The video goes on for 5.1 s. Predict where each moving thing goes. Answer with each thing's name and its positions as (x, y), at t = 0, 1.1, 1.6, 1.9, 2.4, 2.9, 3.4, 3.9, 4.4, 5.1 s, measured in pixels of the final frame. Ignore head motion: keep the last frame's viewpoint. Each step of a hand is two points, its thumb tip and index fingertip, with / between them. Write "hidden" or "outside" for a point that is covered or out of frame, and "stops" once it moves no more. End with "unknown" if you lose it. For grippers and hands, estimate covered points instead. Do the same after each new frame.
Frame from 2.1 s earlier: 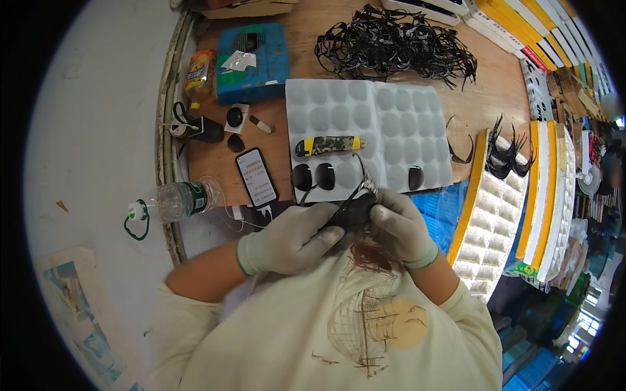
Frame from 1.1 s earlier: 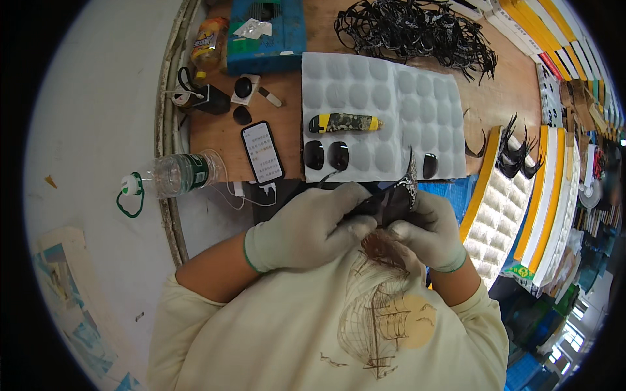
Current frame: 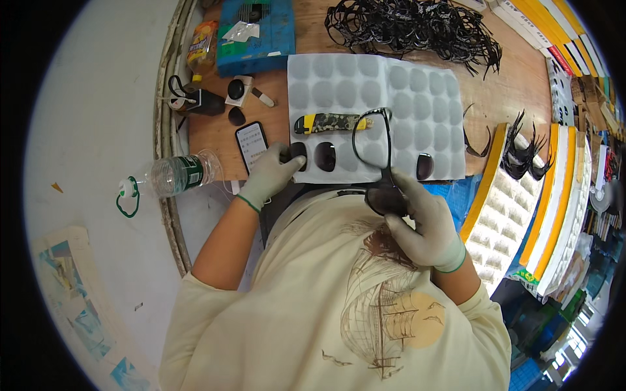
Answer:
black sunglasses with patterned arms: (381, 171) (360, 198) (380, 200) (418, 189) (462, 148) (478, 150) stops
black sunglasses with patterned arms: hidden hidden hidden hidden hidden (312, 12) (333, 158) (369, 200) (352, 206) (356, 209)
dark sunglass lens: (298, 155) (354, 198) (381, 198) (431, 188) hidden hidden hidden hidden hidden hidden
dark sunglass lens: (424, 166) (424, 166) (424, 166) (424, 166) (424, 166) (424, 166) (416, 172) (376, 204) (358, 208) (362, 209)
left hand: (300, 159)/(287, 156) (346, 197)/(344, 192) (366, 211)/(363, 206) (408, 204)/(411, 184) (317, 15)/(321, 23) (317, 7)/(313, 10) (326, 185)/(329, 170) (350, 223)/(357, 214) (339, 230)/(339, 220) (330, 229)/(341, 217)
right hand: (396, 216)/(393, 170) (375, 226)/(365, 212) (374, 224)/(387, 222) (400, 223)/(403, 185) (459, 151)/(459, 146) (458, 157)/(464, 144) (412, 177)/(419, 163) (393, 205)/(383, 190) (374, 207)/(354, 212) (381, 209)/(361, 216)

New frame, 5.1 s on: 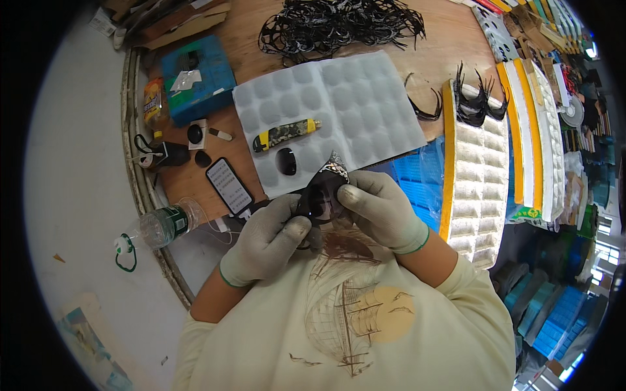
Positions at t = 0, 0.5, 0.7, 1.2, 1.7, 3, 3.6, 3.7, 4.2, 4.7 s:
black sunglasses with patterned arms: (321, 195) (304, 209) (313, 213) (317, 169) (351, 121) (321, 174) (331, 174) (331, 170) (340, 158) (338, 159)
dark sunglass lens: (325, 194) (332, 202) (351, 202) (345, 170) (368, 164) hidden hidden hidden hidden hidden
dark sunglass lens: (287, 161) (287, 161) (287, 161) (287, 161) (284, 162) (342, 182) (344, 185) (344, 181) (356, 175) (345, 181)
left hand: (303, 220)/(312, 209) (311, 227)/(316, 224) (330, 237)/(329, 225) (338, 201)/(326, 177) (288, 166)/(267, 157) (331, 189)/(338, 175) (328, 190)/(334, 172) (328, 186)/(332, 170) (349, 167)/(353, 172) (323, 182)/(328, 176)
right hand: (341, 187)/(329, 202) (345, 220)/(331, 215) (357, 218)/(349, 218) (349, 189)/(351, 191) (385, 174)/(379, 166) (373, 197)/(356, 198) (370, 197)/(351, 196) (372, 196)/(351, 190) (372, 189)/(372, 189) (362, 198)/(349, 187)

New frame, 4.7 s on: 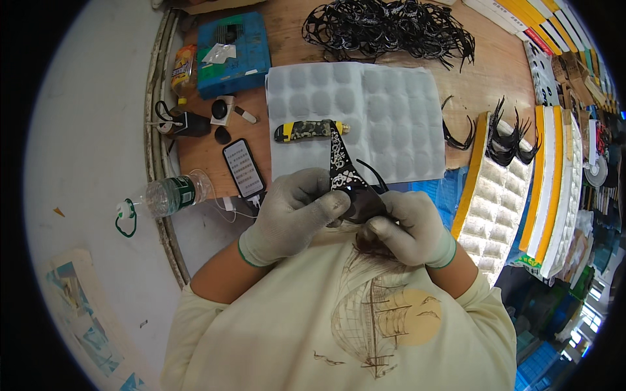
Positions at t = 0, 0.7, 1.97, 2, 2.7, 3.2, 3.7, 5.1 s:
black sunglasses with patterned arms: (459, 142) (459, 142) (459, 142) (459, 142) (521, 169) stops
black sunglasses with patterned arms: (459, 146) (459, 146) (459, 146) (459, 146) (519, 172) (516, 169) (521, 171) (521, 171)
black sunglasses with patterned arms: (358, 198) (352, 198) (446, 134) (447, 133) (520, 167) stops
yellow camouflage utility knife: (311, 130) (311, 130) (311, 130) (311, 130) (311, 130) (311, 130) (306, 128) (308, 153)
thin white cover sheet: (357, 123) (357, 123) (357, 123) (357, 123) (357, 123) (357, 123) (357, 123) (531, 229)
left hand: (337, 200)/(344, 192) (348, 217)/(355, 195) (371, 201)/(366, 185) (370, 200)/(365, 184) (375, 176)/(369, 167) (412, 185)/(392, 175) (305, 89)/(297, 79) (318, 163)/(318, 144)
right hand: (373, 224)/(362, 209) (359, 224)/(363, 215) (438, 136)/(438, 131) (437, 136)/(438, 131) (512, 171)/(514, 164) (510, 176)/(510, 164) (443, 167)/(450, 129) (535, 229)/(538, 227)

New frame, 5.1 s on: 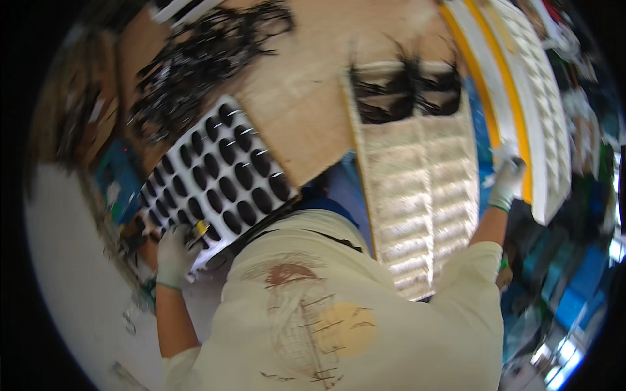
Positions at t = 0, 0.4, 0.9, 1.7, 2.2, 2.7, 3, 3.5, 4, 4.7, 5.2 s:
black sunglasses with patterned arms: hidden hidden hidden hidden (125, 150) (174, 257) (176, 271) (182, 280) (202, 246) (172, 291) (172, 316)
dark sunglass lens: (186, 156) (186, 156) (186, 156) (186, 156) (186, 156) (188, 195) (179, 272) (181, 281) (200, 246) (169, 293) (168, 317)
left hand: (196, 244)/(188, 230) (215, 266)/(202, 255) (212, 287)/(210, 281) (138, 156)/(141, 154) (121, 137)/(126, 142) (182, 276)/(183, 266) (179, 283)/(178, 269) (181, 300)/(185, 289) (199, 270)/(204, 257) (180, 310)/(174, 291) (179, 328)/(163, 317)
right hand: (509, 159)/(512, 153) (477, 132)/(481, 137) (239, 206)/(239, 200) (233, 171)/(234, 165) (197, 167)/(193, 154) (192, 197)/(188, 190) (187, 278)/(180, 260) (189, 275)/(187, 257) (209, 236)/(212, 242) (176, 310)/(185, 295) (174, 324)/(185, 317)

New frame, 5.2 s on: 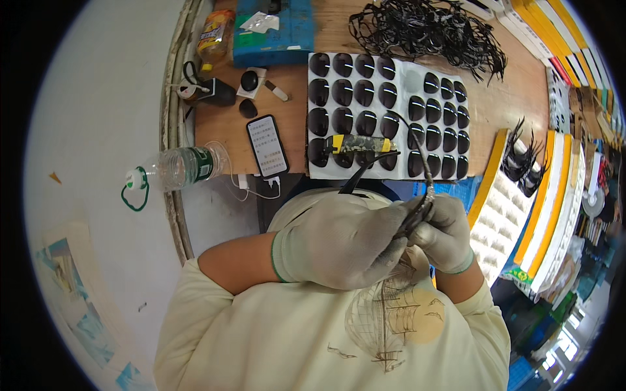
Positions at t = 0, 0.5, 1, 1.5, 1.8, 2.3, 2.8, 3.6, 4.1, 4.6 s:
black sunglasses with patterned arms: (411, 217) (435, 158) (471, 143) (478, 152) (430, 163) (384, 190) (415, 172) (471, 143) (480, 141) (480, 141)
black sunglasses with patterned arms: hidden hidden hidden hidden hidden hidden hidden (345, 34) (344, 16) (338, 145)
dark sunglass lens: (415, 215) (443, 156) (486, 157) (483, 169) hidden hidden hidden hidden hidden hidden
dark sunglass lens: (386, 68) (386, 68) (388, 66) (444, 130) (424, 159) (381, 183) (416, 166) hidden hidden hidden
dark sunglass lens: (416, 108) (416, 108) (416, 108) (416, 108) (416, 108) (416, 108) (416, 108) (416, 108) (413, 108) (390, 148)
left hand: (398, 240)/(413, 213) (417, 178)/(424, 143) (395, 73)/(376, 57) (441, 133)/(433, 125) (414, 154)/(416, 149) (372, 183)/(369, 178) (398, 186)/(392, 181) (341, 32)/(346, 35) (352, 30)/(354, 29) (331, 164)/(333, 157)
right hand: (412, 230)/(394, 227) (425, 183)/(429, 182) (483, 180)/(476, 164) (471, 178)/(469, 145) (433, 191)/(420, 178) (391, 215)/(384, 208) (408, 192)/(409, 191) (465, 147)/(463, 139) (406, 120)/(417, 103) (397, 157)/(402, 131)

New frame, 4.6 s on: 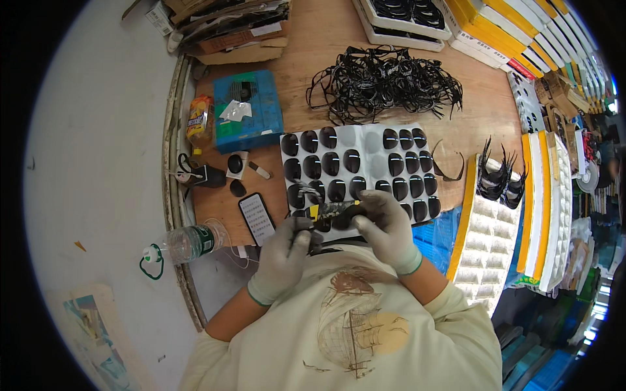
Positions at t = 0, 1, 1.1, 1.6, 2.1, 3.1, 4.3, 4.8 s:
black sunglasses with patterned arms: (309, 217) (328, 253) (336, 256) (356, 245) (409, 222) (370, 244) (348, 252) (350, 261)
dark sunglass lens: (347, 215) (329, 253) (335, 257) (357, 245) (416, 220) hidden hidden hidden
dark sunglass lens: (352, 160) (352, 160) (352, 160) (352, 160) (352, 160) (368, 239) (347, 247) (351, 259)
left hand: (305, 234)/(308, 227) (318, 268)/(316, 263) (321, 271)/(320, 269) (352, 265)/(349, 236) (398, 235)/(391, 229) (349, 234)/(359, 226) (340, 242)/(344, 245) (343, 255)/(339, 261)
right hand: (357, 219)/(359, 196) (345, 247)/(335, 255) (348, 253)/(341, 263) (365, 258)/(361, 260) (411, 240)/(412, 209) (381, 262)/(372, 257) (360, 273)/(352, 265) (355, 283)/(352, 270)

